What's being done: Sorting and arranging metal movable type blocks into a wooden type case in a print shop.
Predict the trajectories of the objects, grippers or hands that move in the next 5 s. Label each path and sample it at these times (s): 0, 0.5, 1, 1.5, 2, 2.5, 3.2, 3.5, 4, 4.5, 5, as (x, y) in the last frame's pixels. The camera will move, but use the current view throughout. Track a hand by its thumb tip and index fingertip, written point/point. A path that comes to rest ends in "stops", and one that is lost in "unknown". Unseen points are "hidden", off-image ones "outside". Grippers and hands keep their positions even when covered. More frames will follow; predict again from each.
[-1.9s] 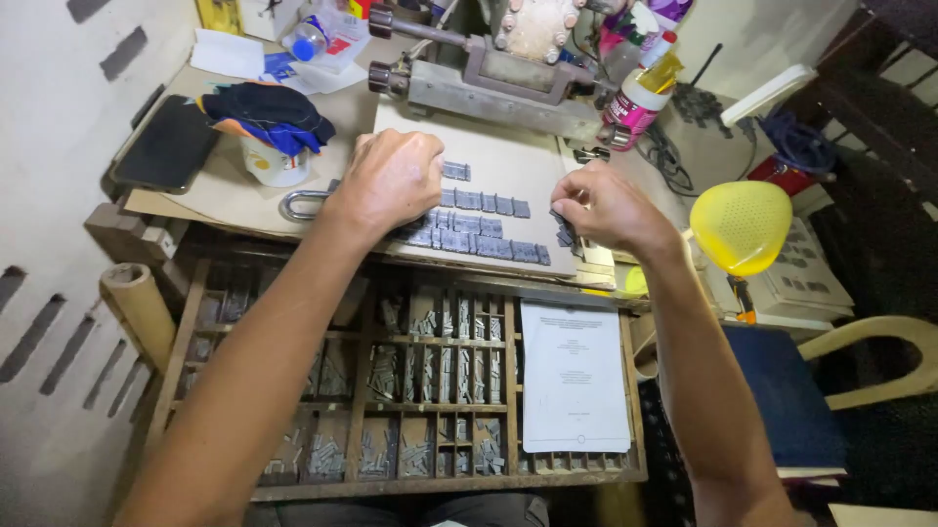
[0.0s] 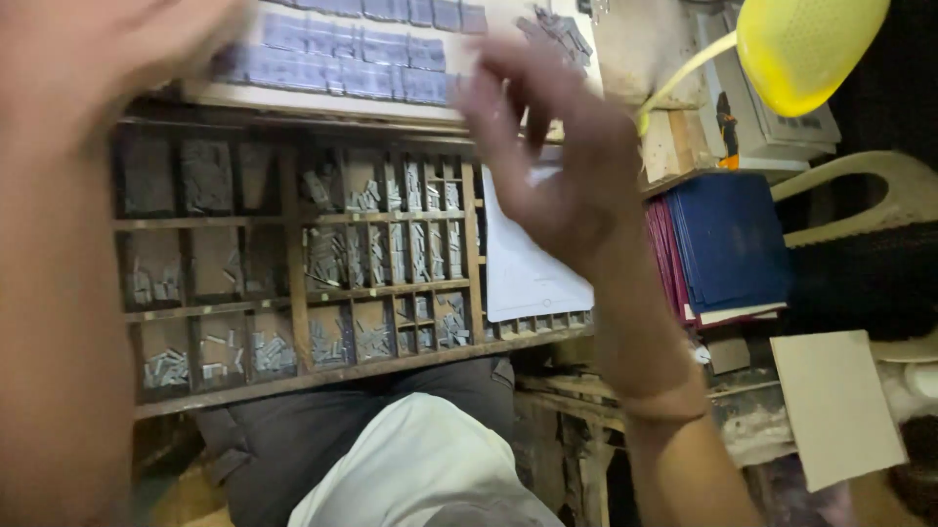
row of small metal type pieces: hidden hidden hidden hidden hidden hidden hidden (255, 346) (295, 368) hidden hidden
right hand: (464, 112)/(467, 119) (469, 338)/(462, 337) (472, 331)/(465, 333) (437, 330)/(433, 336) (286, 343)/(288, 336) (228, 355)/(239, 370) (201, 356)/(204, 356) (270, 354)/(253, 340) (308, 380)/(302, 344) (192, 400)/(189, 390) (115, 407)/(133, 393)

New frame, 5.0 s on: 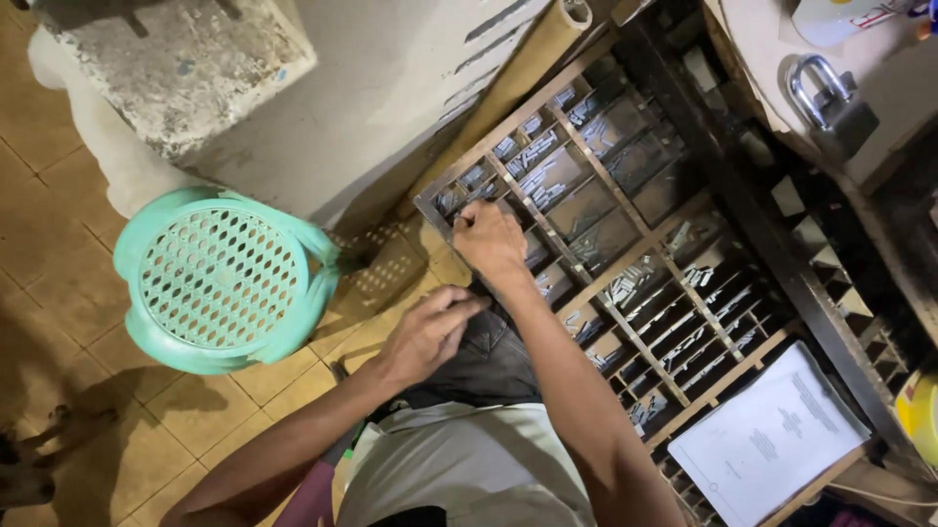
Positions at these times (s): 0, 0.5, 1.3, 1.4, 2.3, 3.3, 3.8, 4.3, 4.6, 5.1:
row of small metal type pieces: hidden hidden (552, 319) (556, 330) hidden (676, 375) (678, 396) hidden hidden hidden
small metal type piece: hidden hidden hidden hidden hidden (695, 382) (688, 399) hidden hidden hidden
left hand: (467, 318)/(484, 312) (448, 264)/(468, 253) (546, 321)/(562, 296) (551, 330)/(568, 300) (554, 340)/(570, 335) (664, 373)/(697, 370) (663, 399)/(693, 384) (588, 385)/(619, 387) (555, 380)/(570, 383) (587, 380)/(603, 380)
right hand: (456, 223)/(462, 223) (460, 222)/(460, 223) (569, 305)/(566, 298) (567, 310)/(565, 302) (672, 321)/(680, 313) (705, 388)/(708, 375) (700, 404)/(692, 397) (628, 388)/(621, 373) (688, 375)/(687, 365) (677, 354)/(690, 348)

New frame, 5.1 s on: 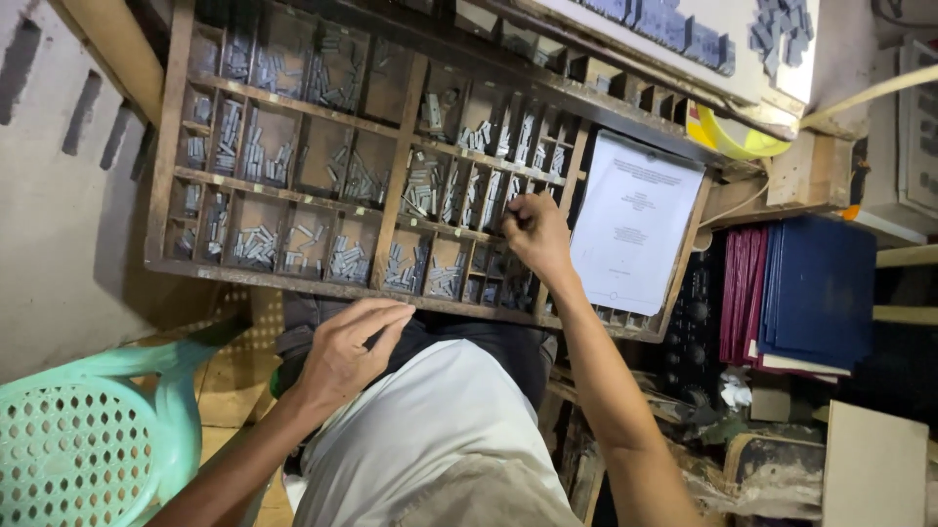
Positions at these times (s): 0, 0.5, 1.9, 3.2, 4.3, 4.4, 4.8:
left hand: (403, 318)/(415, 308) (457, 290)/(472, 281) (473, 305)/(493, 286) (473, 300)/(475, 265) (484, 313)/(492, 286) stops
right hand: (506, 220)/(513, 207) (547, 254)/(544, 240) (492, 288)/(480, 300) (522, 261)/(519, 248) (517, 308)/(519, 299) (508, 310)/(510, 301) (503, 311)/(507, 290)

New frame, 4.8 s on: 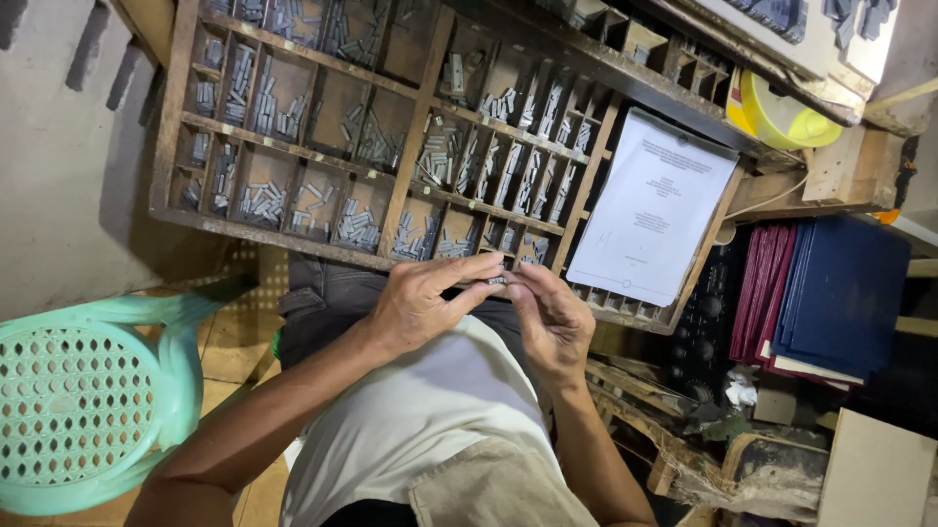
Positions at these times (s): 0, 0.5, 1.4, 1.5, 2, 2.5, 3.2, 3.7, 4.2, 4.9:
row of small metal type pieces: (495, 280) (498, 287) (487, 273) (486, 272) (481, 265) (485, 269) (483, 273) (497, 281) (501, 302) (494, 296)
left hand: (492, 283)/(503, 253) (491, 289)/(509, 261) (490, 274)/(500, 264) (489, 272)/(501, 262) (481, 268)/(496, 247) (489, 272)/(495, 242) (489, 273)/(495, 244) (500, 286)/(511, 259) (508, 306)/(516, 275) (487, 306)/(507, 279)
right hand: (511, 286)/(517, 264) (505, 291)/(508, 276) (526, 197)/(518, 198) (525, 196)/(518, 197) (499, 259)/(492, 256) (526, 207)/(529, 191) (549, 211)/(547, 209) (553, 270)/(559, 254) (517, 305)/(510, 297) (511, 297)/(505, 277)

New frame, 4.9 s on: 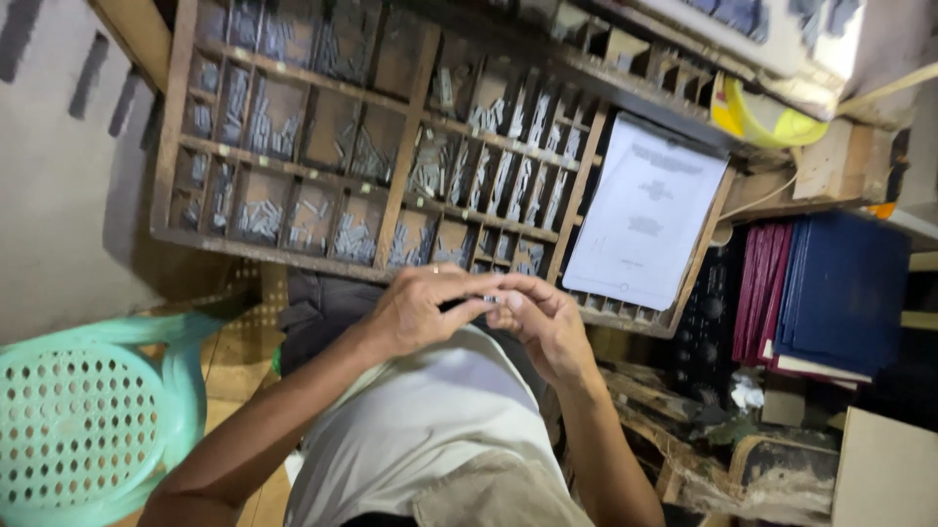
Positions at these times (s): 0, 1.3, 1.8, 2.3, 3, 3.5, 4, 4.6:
row of small metal type pieces: (490, 299) hidden (313, 294) (359, 290) (258, 302) (152, 314) (183, 319) (200, 317)
left hand: (483, 308)/(500, 281) (293, 285)/(290, 267) (313, 290)/(314, 270) (344, 298)/(357, 277) (292, 306)/(298, 290) (168, 309)/(124, 281) (191, 316)/(154, 290) (213, 315)/(172, 282)
right hand: (506, 299)/(500, 280) (326, 229)/(318, 227) (358, 273)/(351, 241) (373, 284)/(362, 262) (223, 217)/(226, 210) (219, 220)/(226, 212) (206, 224)/(225, 223) (216, 226)/(231, 227)

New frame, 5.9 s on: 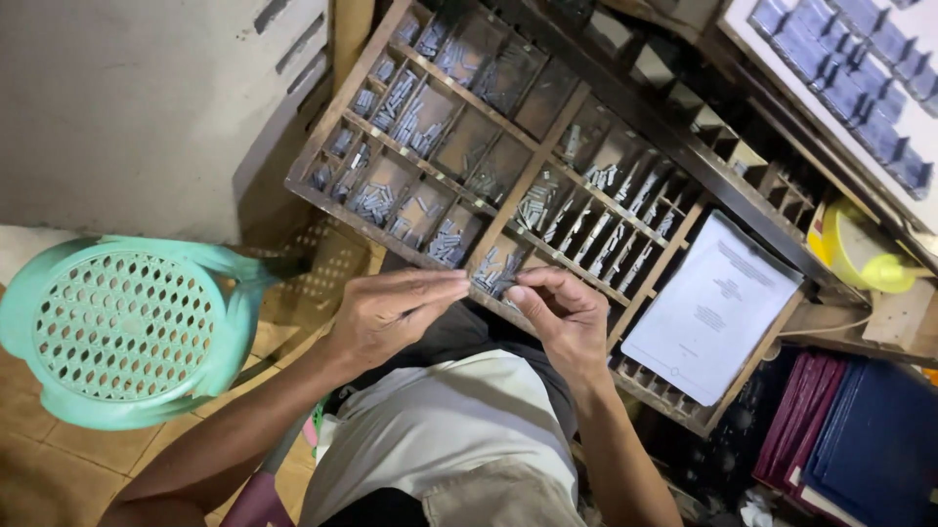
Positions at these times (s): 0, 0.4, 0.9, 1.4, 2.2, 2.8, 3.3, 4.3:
row of small metal type pieces: hidden (485, 325) hidden hidden (592, 315) (600, 335) (591, 327) (602, 333)
left hand: (458, 291)/(473, 279) (500, 329)/(512, 304) (476, 311)/(500, 301) (474, 307)/(486, 296) (582, 321)/(608, 298) (589, 336)/(617, 317) (585, 329)/(610, 310) (600, 337)/(621, 314)
right hand: (505, 294)/(515, 279) (495, 331)/(497, 319) (586, 267)/(586, 264) (584, 246)/(592, 251) (624, 333)/(627, 319) (617, 343)/(625, 336) (609, 341)/(623, 317) (622, 380)/(638, 336)

